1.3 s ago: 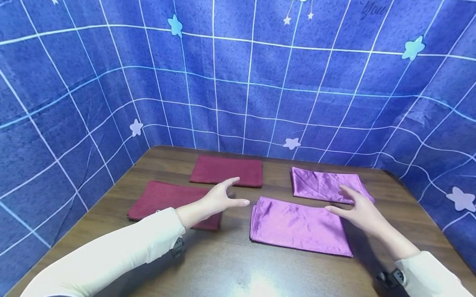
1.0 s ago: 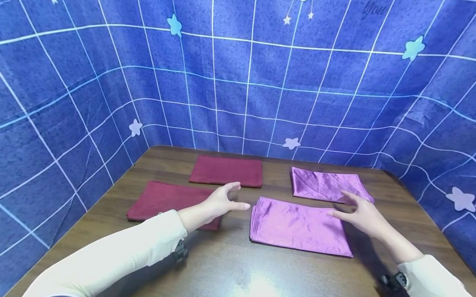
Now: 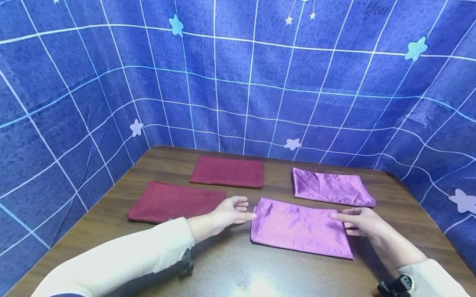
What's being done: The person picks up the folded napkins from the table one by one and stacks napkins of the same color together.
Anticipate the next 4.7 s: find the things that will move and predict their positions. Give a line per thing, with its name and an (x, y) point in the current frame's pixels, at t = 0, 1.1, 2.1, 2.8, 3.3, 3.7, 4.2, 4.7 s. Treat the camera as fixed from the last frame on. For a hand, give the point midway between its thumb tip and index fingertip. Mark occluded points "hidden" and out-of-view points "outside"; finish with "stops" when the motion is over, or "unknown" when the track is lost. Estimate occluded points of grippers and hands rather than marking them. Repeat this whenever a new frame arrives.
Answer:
folded purple satin napkin: (300, 227) (301, 229) (301, 225) (303, 221) (308, 214) (309, 206) (309, 199) (314, 193)
left hand: (246, 207) (257, 219) (255, 217) (254, 210) (258, 203) (258, 196) (258, 190) (263, 183)
right hand: (334, 214) (331, 225) (331, 221) (334, 217) (339, 212) unknown

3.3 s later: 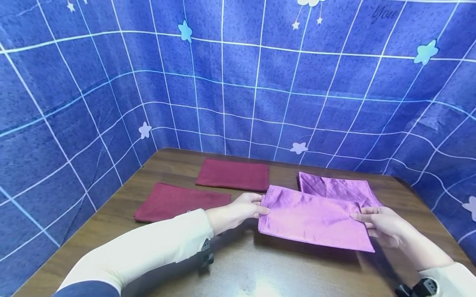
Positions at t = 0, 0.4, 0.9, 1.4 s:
folded purple satin napkin: (315, 219) (316, 210) (315, 203) (321, 197)
left hand: (264, 206) (264, 199) (263, 193) (269, 186)

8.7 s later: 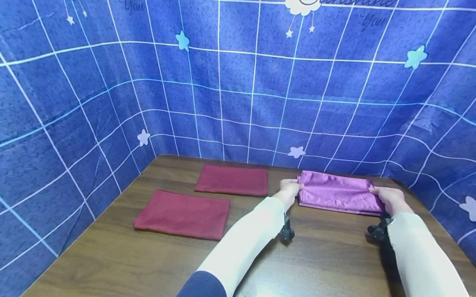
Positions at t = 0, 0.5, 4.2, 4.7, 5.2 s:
left hand: (299, 183) (297, 186) (295, 180) (295, 176) (295, 173)

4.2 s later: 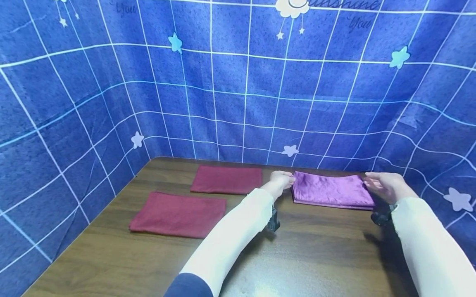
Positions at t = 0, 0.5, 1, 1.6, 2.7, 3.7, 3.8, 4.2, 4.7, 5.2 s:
left hand: (289, 178) (289, 174) (289, 171) (287, 166) (274, 162) (257, 162) (254, 163) (247, 168) (239, 170) (230, 172)

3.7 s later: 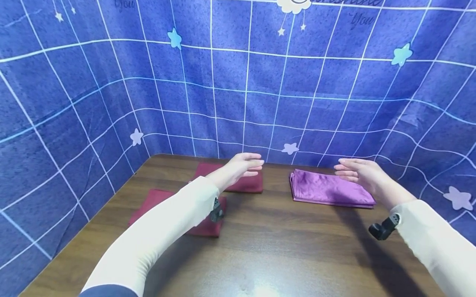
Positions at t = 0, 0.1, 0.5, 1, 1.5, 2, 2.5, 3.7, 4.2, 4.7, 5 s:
left hand: (257, 160) (255, 161) (247, 166) (239, 168) (230, 170) (219, 171) (207, 173) (180, 172) (174, 180) (163, 186) (157, 187)
right hand: (335, 162) (333, 163) (326, 166) (317, 169) (301, 170) (284, 173) (273, 177) (257, 191) (249, 196) (239, 202) (235, 207)

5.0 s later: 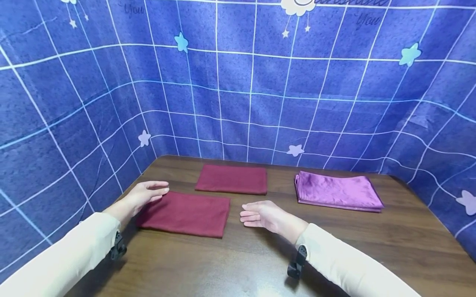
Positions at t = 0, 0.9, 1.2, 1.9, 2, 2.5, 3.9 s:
left hand: (163, 187) (152, 192) (150, 198) (150, 199) (150, 200) (152, 199) (153, 198)
right hand: (239, 207) (225, 211) (224, 211) (217, 212) (218, 211) (220, 210) (224, 204)

